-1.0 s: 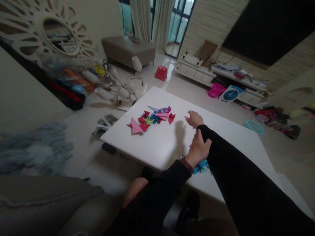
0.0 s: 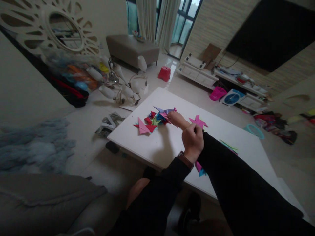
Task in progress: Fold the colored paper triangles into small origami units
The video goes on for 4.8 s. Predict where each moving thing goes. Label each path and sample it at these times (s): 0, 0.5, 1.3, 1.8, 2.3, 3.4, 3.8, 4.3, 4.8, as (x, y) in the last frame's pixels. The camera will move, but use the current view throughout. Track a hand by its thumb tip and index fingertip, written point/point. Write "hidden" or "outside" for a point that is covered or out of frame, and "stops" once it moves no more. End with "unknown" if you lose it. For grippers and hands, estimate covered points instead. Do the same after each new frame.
pink paper airplane: (166, 114) (201, 127) (228, 148) (225, 150) (218, 153) (216, 152) (215, 154) (222, 145) (226, 135)
left hand: (198, 126)/(201, 134) (196, 123)/(198, 131) (237, 156)/(235, 153) (245, 157)/(235, 150) (237, 153)/(232, 147) (237, 151)/(227, 146) (227, 147)/(228, 147) (237, 150)/(232, 145) (234, 144)/(228, 143)
right hand: (168, 118)/(168, 120) (207, 126)/(208, 127) (240, 149)/(237, 150) (243, 151)/(240, 151) (239, 149)/(236, 148) (237, 150)/(236, 148) (240, 153)/(236, 151) (241, 153)/(239, 150) (245, 151)/(242, 155)

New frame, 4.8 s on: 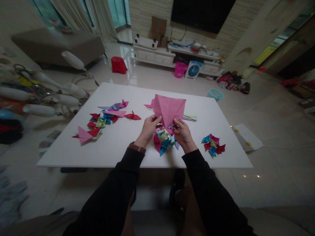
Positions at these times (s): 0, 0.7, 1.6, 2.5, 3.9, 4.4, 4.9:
pink paper airplane: (168, 109) (170, 112) (169, 114) (168, 114) (169, 112) (176, 117) (178, 116)
left hand: (164, 117)/(163, 118) (167, 121)/(166, 121) (166, 122)/(164, 122) (165, 121)/(164, 123) (168, 120)/(165, 121) (171, 122)/(169, 121) (171, 128)/(169, 124)
right hand: (173, 119)/(177, 123) (171, 121)/(172, 121) (171, 122)/(171, 124) (170, 122)/(170, 124) (171, 121)/(173, 123) (170, 122)/(173, 123) (175, 120)/(178, 123)

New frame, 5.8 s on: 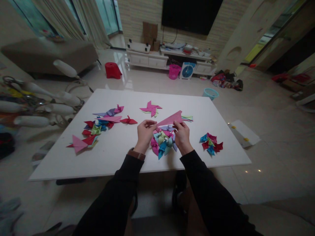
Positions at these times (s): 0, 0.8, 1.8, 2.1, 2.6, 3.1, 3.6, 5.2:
pink paper airplane: (171, 119) (164, 121) (187, 117) (184, 112) (185, 115) (186, 118) stops
pink paper airplane: (112, 119) (112, 119) (112, 119) (112, 119) (112, 119) (112, 119) (124, 114) (168, 123)
red paper crane: (128, 121) (128, 121) (128, 121) (128, 121) (128, 121) (126, 125) (122, 131) hidden
left hand: (159, 124)/(154, 123) (154, 123)/(150, 121) (166, 133)/(166, 132) (170, 133)/(171, 131) (165, 129)/(167, 127) (138, 121)/(140, 119) (124, 118)/(126, 117) unknown
right hand: (174, 121)/(177, 123) (161, 129)/(161, 123) (185, 118)/(184, 119) (184, 113)/(185, 115) (150, 113)/(150, 114) (116, 128)/(115, 126) (130, 121)/(131, 120) (176, 127)/(173, 127)

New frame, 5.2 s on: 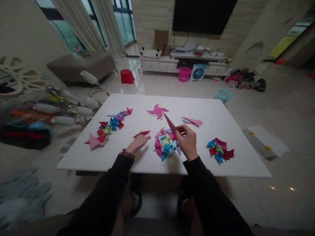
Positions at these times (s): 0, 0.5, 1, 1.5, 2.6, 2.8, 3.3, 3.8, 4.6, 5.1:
pink paper airplane: (171, 126) (169, 125) (162, 128) (161, 129) (168, 132) (168, 133) (167, 133) (165, 135) (166, 132) (164, 135)
right hand: (177, 131)/(175, 130) (174, 130)/(172, 129) (167, 132)/(166, 134) (161, 131)/(163, 135) (169, 131)/(171, 133) (168, 131)/(167, 132) (168, 130)/(167, 132) (168, 131)/(167, 132) (167, 131)/(166, 132) (167, 132)/(169, 130)

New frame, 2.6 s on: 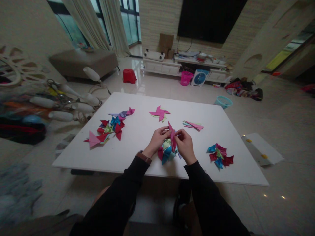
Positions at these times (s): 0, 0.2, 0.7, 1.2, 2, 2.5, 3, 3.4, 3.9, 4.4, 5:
pink paper airplane: (172, 136) (172, 136) (172, 136) (170, 138) (171, 135) (169, 138) (168, 139) (168, 141) (173, 134) (187, 124) (197, 126)
left hand: (173, 131)/(172, 128) (173, 131)/(172, 128) (172, 131)/(171, 128) (170, 130)/(172, 129) (171, 129)/(168, 133) (171, 132)/(166, 131) (171, 131)/(166, 130) (171, 131)/(167, 130) (170, 137)/(174, 134) (181, 126)/(183, 127) (194, 124)/(194, 124)
right hand: (173, 134)/(174, 136) (172, 134)/(171, 135) (172, 133)/(171, 135) (172, 134)/(171, 135) (171, 134)/(170, 135) (172, 135)/(173, 133) (172, 135)/(173, 133) (170, 135)/(173, 132) (177, 137)/(174, 137) (193, 138)/(191, 135) (208, 134)/(205, 134)

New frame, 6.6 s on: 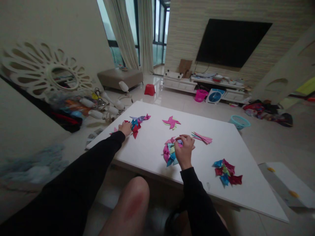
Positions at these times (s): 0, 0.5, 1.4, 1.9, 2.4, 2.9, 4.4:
small red origami piece: hidden (134, 130) (176, 147) (178, 146) (181, 147) (180, 145) (228, 164)
left hand: (132, 130)/(131, 129) (137, 133)/(137, 133) (176, 145)/(175, 138) (178, 141)/(177, 135) (180, 142)/(180, 135) (180, 140)/(179, 134) (175, 137)/(176, 134)
right hand: (178, 141)/(176, 141) (178, 141)/(176, 140) (179, 143)/(177, 143) (181, 137)/(180, 139) (186, 139)/(184, 141) (182, 141)/(182, 142) (237, 163)/(237, 158)

